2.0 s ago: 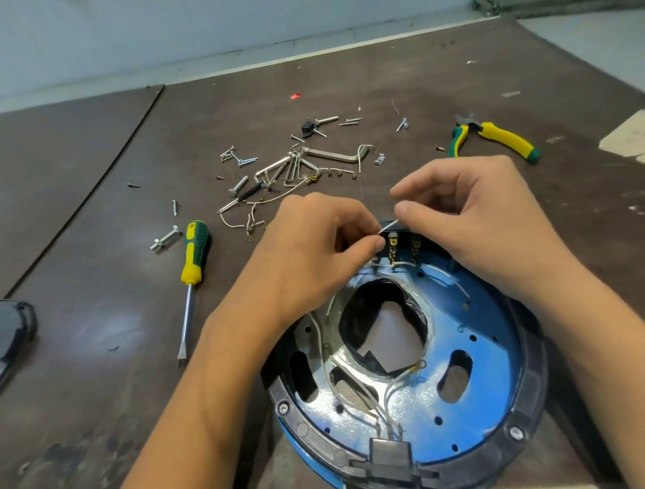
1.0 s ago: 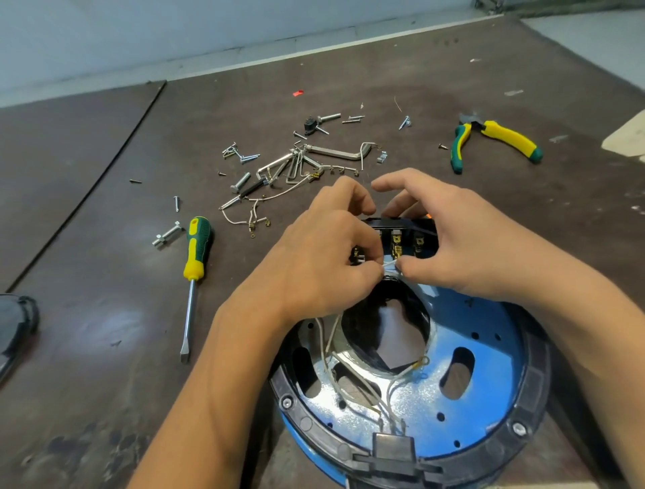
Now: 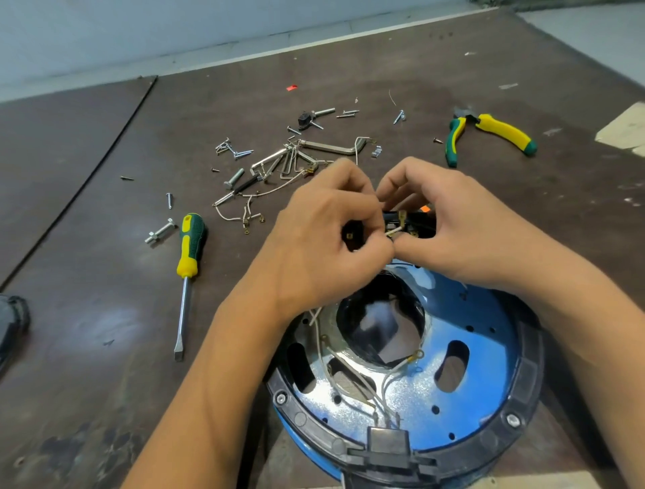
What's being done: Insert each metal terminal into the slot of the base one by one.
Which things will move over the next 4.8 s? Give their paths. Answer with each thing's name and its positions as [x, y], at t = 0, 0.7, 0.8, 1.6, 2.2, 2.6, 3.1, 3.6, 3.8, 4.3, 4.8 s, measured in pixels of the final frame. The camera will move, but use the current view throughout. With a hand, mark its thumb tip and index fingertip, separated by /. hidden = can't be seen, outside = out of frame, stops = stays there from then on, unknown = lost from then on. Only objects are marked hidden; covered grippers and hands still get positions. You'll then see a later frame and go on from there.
white wire with brass terminal: [392, 233] [392, 245] [388, 246] [386, 258] [388, 258] [386, 253] [389, 258] [401, 261] [403, 260] [408, 259] [409, 259]
left hand: [377, 234]/[374, 245] [391, 234]/[386, 246] [390, 236]/[389, 245] [394, 250]/[386, 255] [395, 254]/[384, 264] [386, 247]/[380, 263] [392, 253]/[384, 265] [401, 258]/[395, 261] [403, 259]/[399, 260] [408, 257]/[402, 260] [411, 259]/[404, 263]
right hand: [387, 241]/[375, 202] [391, 243]/[380, 243] [388, 245]/[375, 243] [391, 250]/[368, 205] [387, 257]/[363, 203] [383, 253]/[379, 244] [386, 255]/[383, 209] [422, 263]/[384, 198] [424, 256]/[380, 202] [402, 265]/[379, 205] [406, 263]/[381, 205]

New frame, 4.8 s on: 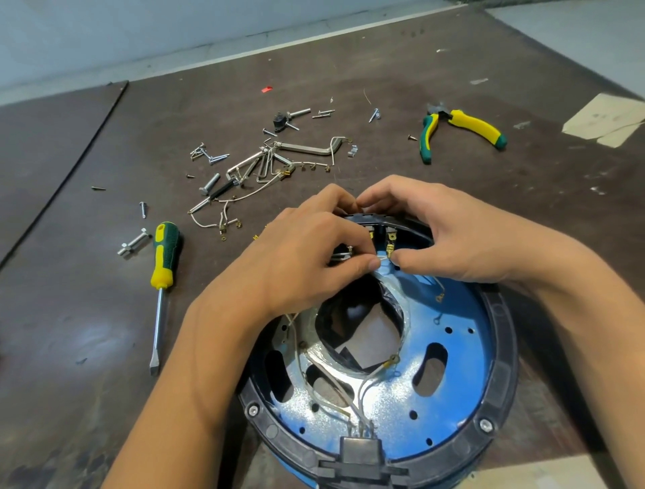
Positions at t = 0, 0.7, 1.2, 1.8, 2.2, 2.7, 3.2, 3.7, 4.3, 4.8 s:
round blue base with black rim: [379, 353] [380, 353] [379, 352] [381, 350] [381, 348] [382, 339] [384, 338] [378, 340] stops
white wire with brass terminal: [383, 259] [383, 258] [383, 255] [385, 253] [383, 252] [298, 264] stops
short white wire with brass terminal: [224, 212] [224, 212] [224, 212] [224, 212] [224, 212] [224, 212] [240, 224] [254, 191] [205, 181] [252, 192]
left hand: [384, 259]/[379, 263] [380, 258]/[378, 262] [384, 256]/[377, 263] [385, 254]/[376, 260] [379, 246]/[370, 252] [179, 201]/[186, 206] [216, 233]/[238, 223] [231, 206]/[246, 174] [194, 197]/[204, 167] [222, 187]/[219, 154]
right hand: [381, 263]/[353, 206] [389, 261]/[366, 217] [389, 259]/[367, 216] [395, 248]/[371, 218] [391, 248]/[368, 218] [395, 245]/[364, 212] [387, 242]/[365, 213] [380, 238]/[365, 210] [375, 233]/[360, 200] [376, 233]/[359, 198]

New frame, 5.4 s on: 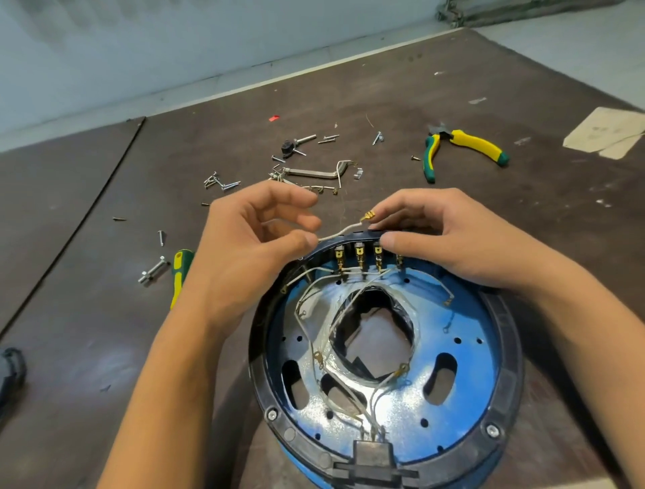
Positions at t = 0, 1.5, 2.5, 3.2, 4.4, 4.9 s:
short white wire with brass terminal: [335, 235] [379, 276] stops
left hand: [315, 242]/[318, 206] [374, 270]/[375, 273] [380, 270]/[366, 287] [381, 273]/[367, 287] [386, 274]/[370, 281] [386, 274]/[368, 279]
right hand: [381, 241]/[367, 226] [378, 248]/[383, 256] [375, 273]/[358, 226] [379, 269]/[358, 230] [376, 265]/[362, 231] [373, 267]/[364, 235]

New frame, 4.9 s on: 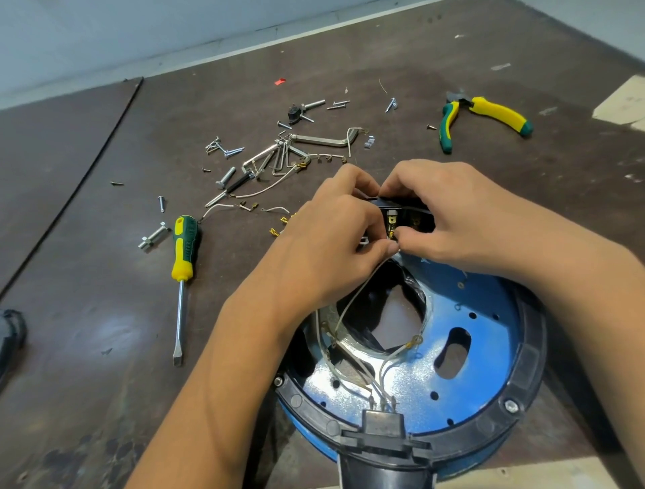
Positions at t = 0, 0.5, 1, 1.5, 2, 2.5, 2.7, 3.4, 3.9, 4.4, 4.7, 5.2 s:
round blue base with black rim: [406, 334] [406, 333] [399, 333] [401, 332] [400, 331] [403, 333] [410, 343] [431, 370] [424, 368] [422, 367] [422, 366] [432, 357]
short white wire with brass terminal: [394, 242] [394, 242] [402, 285] stops
bent white wire with brass terminal: [278, 209] [278, 209] [278, 209] [277, 214] [282, 169] [360, 198] [373, 256] [340, 275] [345, 265] [354, 272] [366, 261] [392, 220]
left hand: [399, 244]/[380, 249] [390, 228]/[378, 242] [273, 213]/[279, 189] [270, 222]/[272, 208] [268, 186]/[285, 176] [345, 211]/[361, 204] [368, 258]/[381, 255] [359, 274]/[370, 268] [365, 269]/[373, 263] [374, 273]/[376, 269] [404, 255]/[389, 251] [392, 231]/[394, 225]
right hand: [387, 235]/[377, 203] [392, 229]/[377, 197] [394, 225]/[378, 199] [394, 226]/[376, 199] [393, 231]/[375, 198] [391, 232]/[376, 201] [397, 239]/[379, 206] [413, 253]/[387, 214] [384, 242]/[367, 234] [382, 240]/[372, 240] [387, 245]/[374, 246] [394, 225]/[379, 201]

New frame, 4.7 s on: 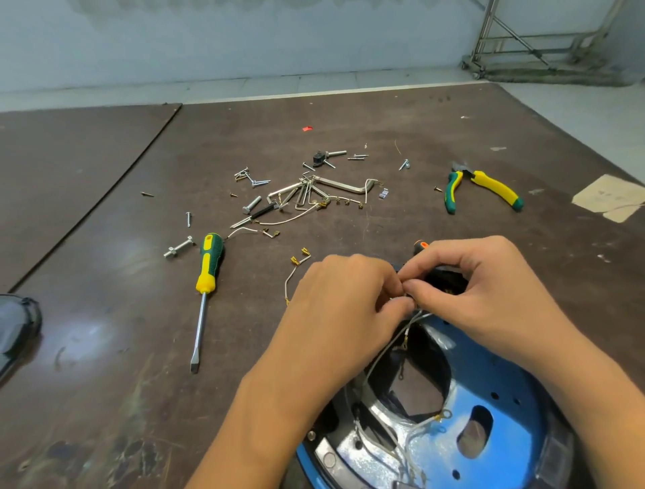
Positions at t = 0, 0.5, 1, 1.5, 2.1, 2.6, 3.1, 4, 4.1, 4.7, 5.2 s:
bent white wire with brass terminal: [406, 294] [411, 273] [412, 277] [412, 295] [422, 296] [413, 302] [414, 301] [406, 294] stops
left hand: [421, 296]/[407, 291] [411, 275]/[412, 270] [411, 277]/[415, 274] [409, 291]/[405, 295] [421, 290]/[414, 294] [406, 287]/[405, 299] [408, 289]/[407, 301] [407, 287]/[408, 293] [407, 279]/[402, 297] [404, 272]/[380, 311] [400, 281]/[370, 315]
right hand: [406, 286]/[398, 285] [413, 270]/[402, 248] [410, 278]/[405, 267] [420, 300]/[398, 259] [427, 296]/[395, 256] [416, 294]/[394, 254] [409, 294]/[392, 256] [406, 287]/[397, 265] stops

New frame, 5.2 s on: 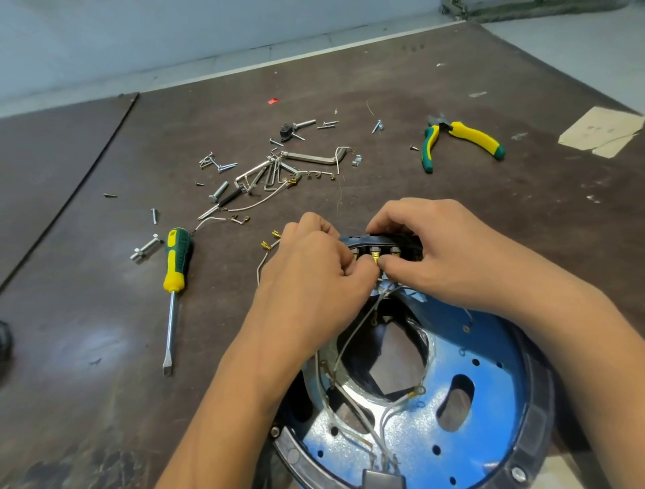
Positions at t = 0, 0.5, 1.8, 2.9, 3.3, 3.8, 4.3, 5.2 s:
round blue base with black rim: [409, 370] [405, 365] [394, 355] [402, 357] stops
bent white wire with brass terminal: [377, 266] [358, 265] [358, 265] [358, 265] [358, 265] [358, 265] hidden hidden
long white wire with brass terminal: [261, 201] [261, 201] [275, 135] [345, 266] [346, 270] [346, 270] [345, 266] [345, 264]
left hand: [367, 253]/[338, 294] [322, 204]/[333, 214] [271, 139]/[279, 141] [343, 276]/[346, 275] [344, 280]/[341, 283] [346, 279]/[343, 283] [346, 271]/[347, 278] [342, 268]/[347, 272]
right hand: [375, 258]/[364, 238] [376, 257]/[361, 237] [368, 252]/[358, 229] [364, 262]/[352, 228] [357, 255]/[346, 223] [351, 263]/[342, 228] [343, 255]/[341, 229] [345, 248]/[347, 224]

